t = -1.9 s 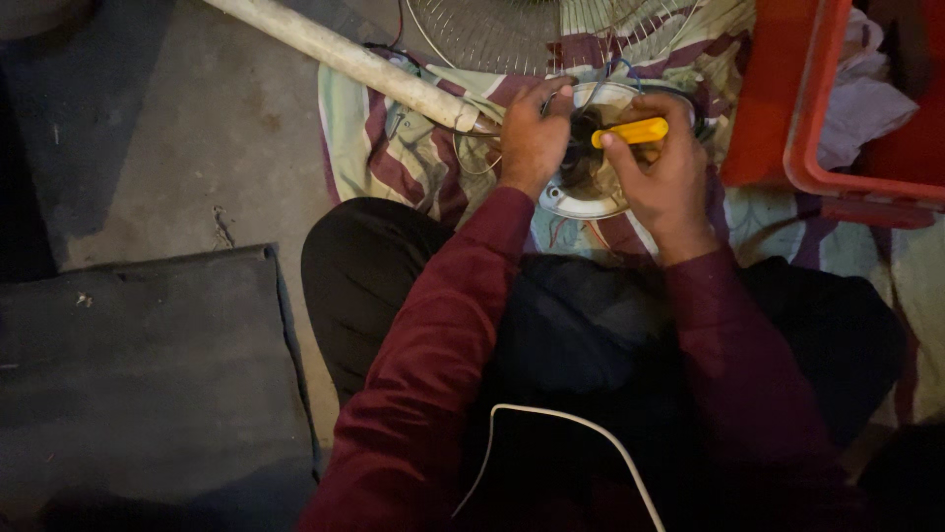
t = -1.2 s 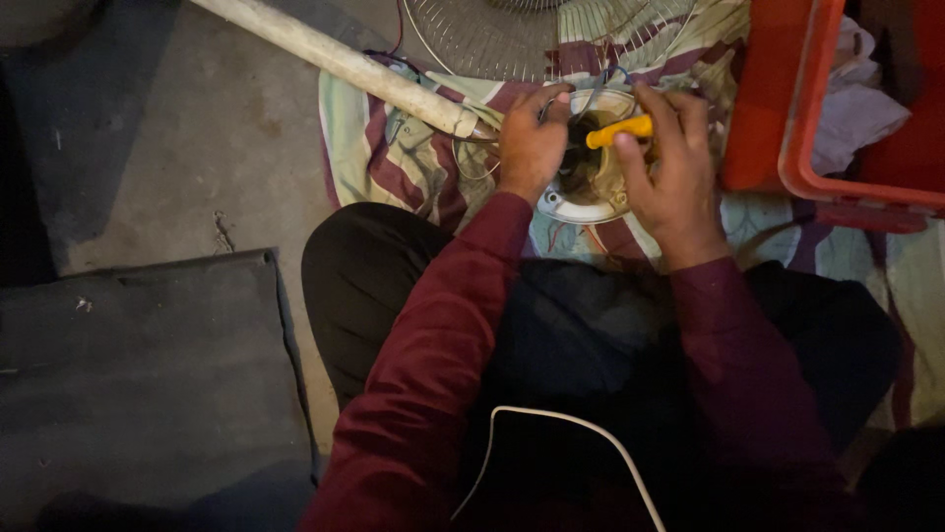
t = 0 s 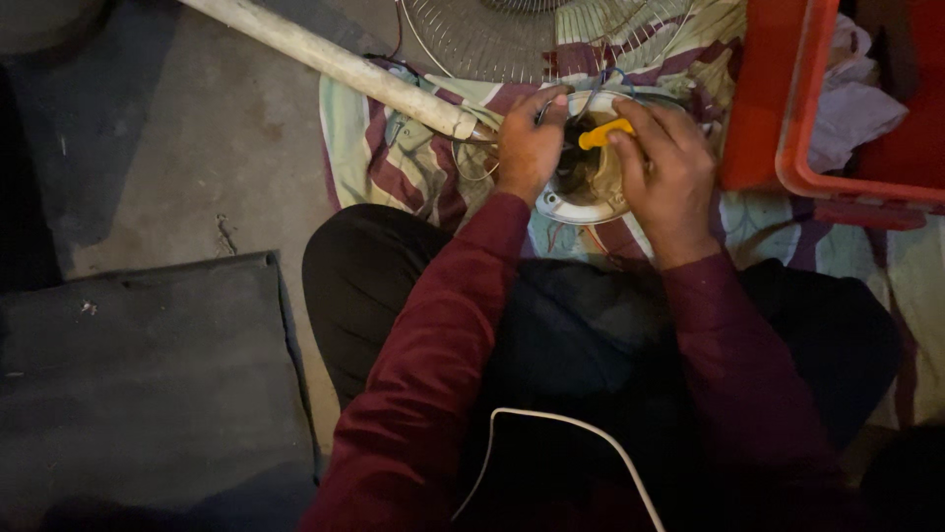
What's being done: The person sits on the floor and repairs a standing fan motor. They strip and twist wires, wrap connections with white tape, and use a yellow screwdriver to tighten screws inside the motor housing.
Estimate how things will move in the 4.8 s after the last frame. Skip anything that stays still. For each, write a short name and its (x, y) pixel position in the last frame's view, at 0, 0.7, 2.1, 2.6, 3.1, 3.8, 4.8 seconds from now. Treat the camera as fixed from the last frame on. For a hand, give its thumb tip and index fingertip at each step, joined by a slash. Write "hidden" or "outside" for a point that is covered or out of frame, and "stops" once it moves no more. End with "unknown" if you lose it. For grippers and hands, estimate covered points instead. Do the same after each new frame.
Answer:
yellow-handled screwdriver: (601, 136) (602, 136) (613, 128) (604, 139) (607, 133) (603, 142) (621, 135)
right hand: (617, 132)/(625, 100) (616, 138)/(629, 107) (628, 128)/(657, 98) (616, 136)/(619, 106) (619, 134)/(631, 98) (607, 141)/(639, 123) (645, 122)/(651, 104)

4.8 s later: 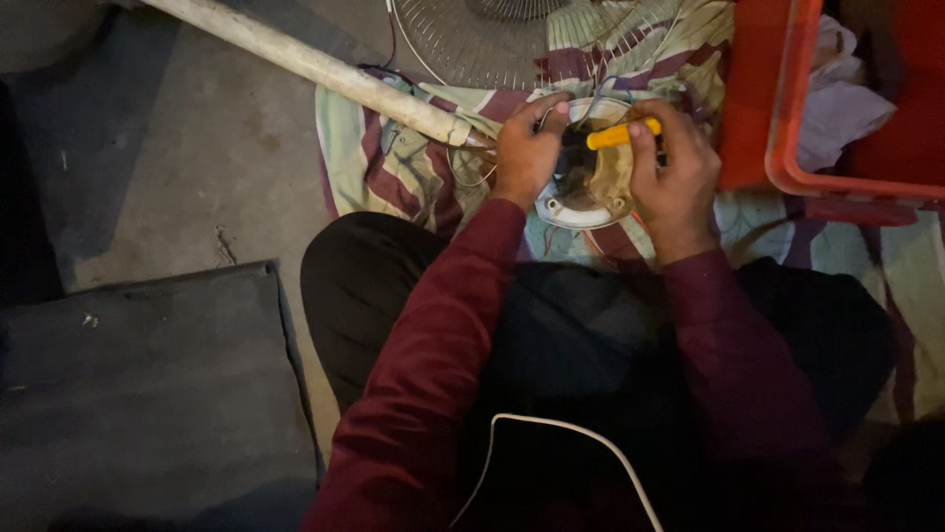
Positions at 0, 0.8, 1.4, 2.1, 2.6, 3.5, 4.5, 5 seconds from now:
yellow-handled screwdriver: (614, 136) (611, 137) (608, 138) (598, 144) (601, 143) (603, 144) (685, 137) (583, 215)
white fan motor housing on pole: (591, 163) (592, 161) (591, 160) (592, 163) (593, 164) (590, 165) (569, 142) (571, 145)
left hand: (565, 106)/(564, 95) (566, 104)/(566, 93) (567, 103)/(566, 91) (568, 104)/(567, 93) (571, 108)/(568, 96) (565, 108)/(564, 97) (514, 99)/(511, 90) (519, 99)/(517, 90)
right hand: (638, 123)/(643, 105) (630, 128)/(636, 108) (627, 128)/(632, 110) (607, 136)/(613, 112) (608, 132)/(632, 124) (604, 146)/(619, 124) (672, 151)/(683, 143) (570, 219)/(571, 189)

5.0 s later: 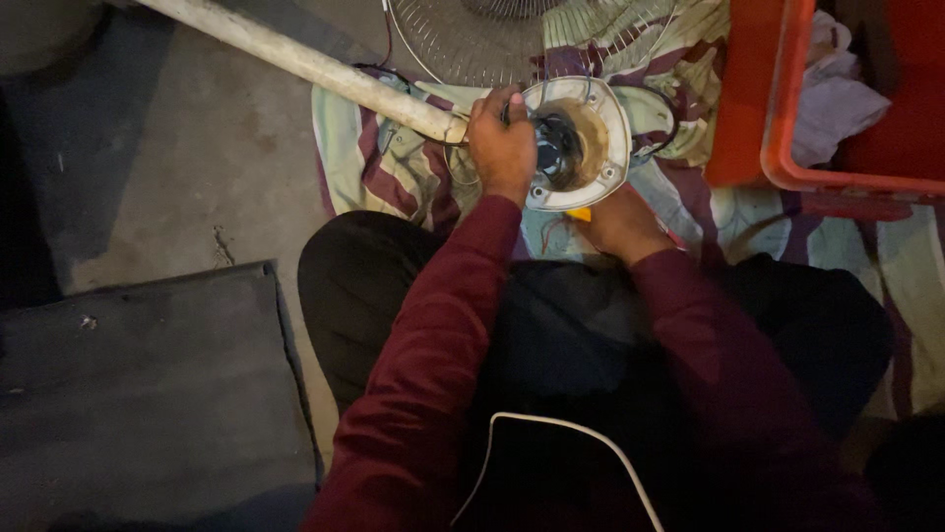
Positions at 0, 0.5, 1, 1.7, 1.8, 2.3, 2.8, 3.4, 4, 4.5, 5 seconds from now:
yellow-handled screwdriver: (582, 214) (570, 232) (580, 233) (583, 168) (581, 170) (660, 178) (661, 178) (656, 175) (658, 177) (653, 180) (650, 177)
white fan motor housing on pole: (570, 143) (572, 146) (577, 144) (589, 152) stops
left hand: (517, 98)/(515, 89) (521, 100)/(519, 89) (524, 102)/(520, 90) (556, 103)/(558, 89) (561, 104)/(563, 89) (569, 105)/(569, 91) (571, 107)/(571, 91) (570, 105)/(570, 90) (574, 106)/(573, 90) (572, 108)/(571, 91) (564, 108)/(569, 86)
right hand: (569, 218)/(569, 188) (575, 251)/(572, 231) (583, 257)/(582, 238) (574, 175)/(583, 166) (580, 174)/(582, 169) (578, 177)/(586, 178) (574, 169)/(580, 168) (574, 169)/(582, 171) (575, 170)/(583, 171) (580, 168)/(583, 172) (575, 165)/(575, 168)

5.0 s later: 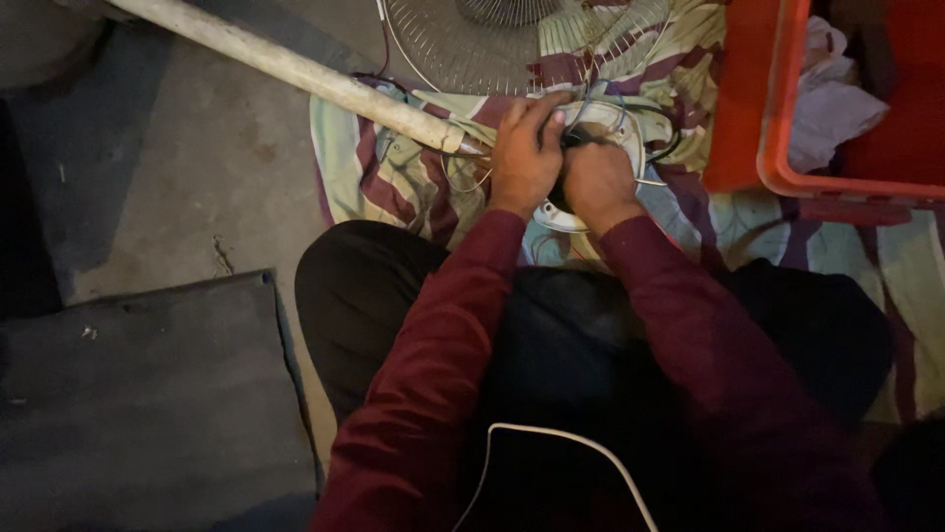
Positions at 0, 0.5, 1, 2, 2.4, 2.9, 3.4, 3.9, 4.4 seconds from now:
yellow-handled screwdriver: (645, 182) (645, 187) (648, 185) (647, 189) (648, 193) (647, 200) (627, 187) (605, 174) (581, 159)
right hand: (571, 170)/(571, 173) (572, 173)/(575, 175) (572, 177)/(577, 176) (569, 173)/(575, 161) (574, 176)/(580, 169) (572, 180)/(580, 175) (574, 170)/(583, 174) (569, 175)/(579, 175) (580, 171)/(591, 155)

